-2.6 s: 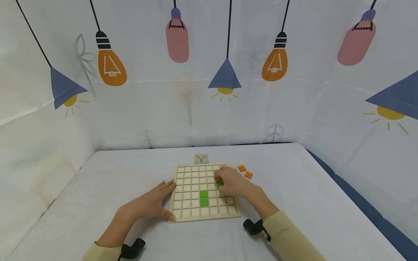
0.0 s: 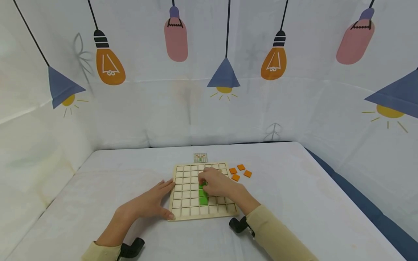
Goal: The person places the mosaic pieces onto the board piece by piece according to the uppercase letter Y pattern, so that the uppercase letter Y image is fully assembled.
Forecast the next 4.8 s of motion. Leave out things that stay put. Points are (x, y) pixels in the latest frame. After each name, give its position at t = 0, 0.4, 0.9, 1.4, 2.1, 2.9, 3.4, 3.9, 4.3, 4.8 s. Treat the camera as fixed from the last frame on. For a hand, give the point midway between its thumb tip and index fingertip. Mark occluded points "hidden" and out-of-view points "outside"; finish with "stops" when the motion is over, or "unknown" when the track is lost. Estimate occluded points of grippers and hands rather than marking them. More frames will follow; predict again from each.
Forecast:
right hand: (203, 189) (202, 189) (202, 189) (206, 186) (216, 181) (230, 177) (234, 178) (237, 180) stops

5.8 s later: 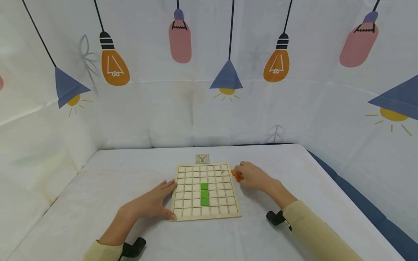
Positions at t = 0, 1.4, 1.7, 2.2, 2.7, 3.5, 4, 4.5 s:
orange square mosaic tile: (239, 178) (224, 174) (220, 173) (216, 173) (211, 174) (202, 173) (198, 173) (194, 173)
right hand: (241, 182) (227, 177) (223, 176) (219, 176) (214, 176) (204, 176) (199, 175) (196, 175)

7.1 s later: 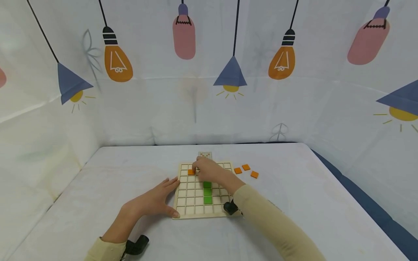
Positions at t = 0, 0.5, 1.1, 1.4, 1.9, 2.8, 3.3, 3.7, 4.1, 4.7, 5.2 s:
right hand: (196, 175) (198, 174) (206, 172) (212, 170) (220, 170) (233, 170) (240, 172) stops

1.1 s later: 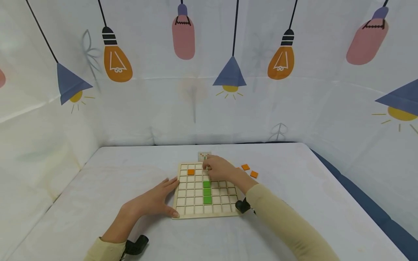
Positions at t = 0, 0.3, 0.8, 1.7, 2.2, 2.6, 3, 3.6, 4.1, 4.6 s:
right hand: (205, 172) (211, 170) (220, 170) (232, 170) (239, 172) stops

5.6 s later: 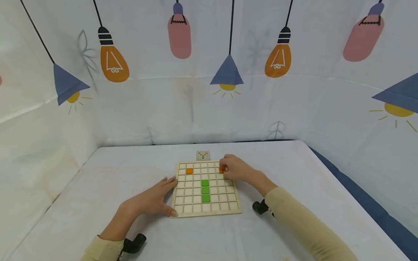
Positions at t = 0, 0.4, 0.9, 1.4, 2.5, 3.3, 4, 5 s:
orange square mosaic tile: (222, 170) (217, 171) (211, 171) (204, 173) (197, 177) stops
right hand: (224, 174) (220, 174) (213, 175) (205, 176) (199, 180) (198, 179) (202, 177) (220, 171)

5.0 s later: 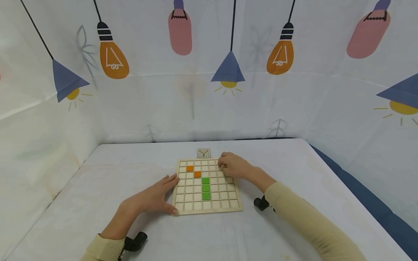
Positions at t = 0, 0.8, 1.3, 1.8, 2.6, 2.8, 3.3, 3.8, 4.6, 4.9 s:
orange square mosaic tile: hidden hidden (244, 163) (244, 164) (244, 164) (243, 164) (239, 163) (234, 164) (226, 166) (222, 168)
right hand: (221, 169) (239, 163) (247, 165) (245, 167) (247, 168) (246, 167) (240, 166) (235, 167) (227, 169) (223, 171)

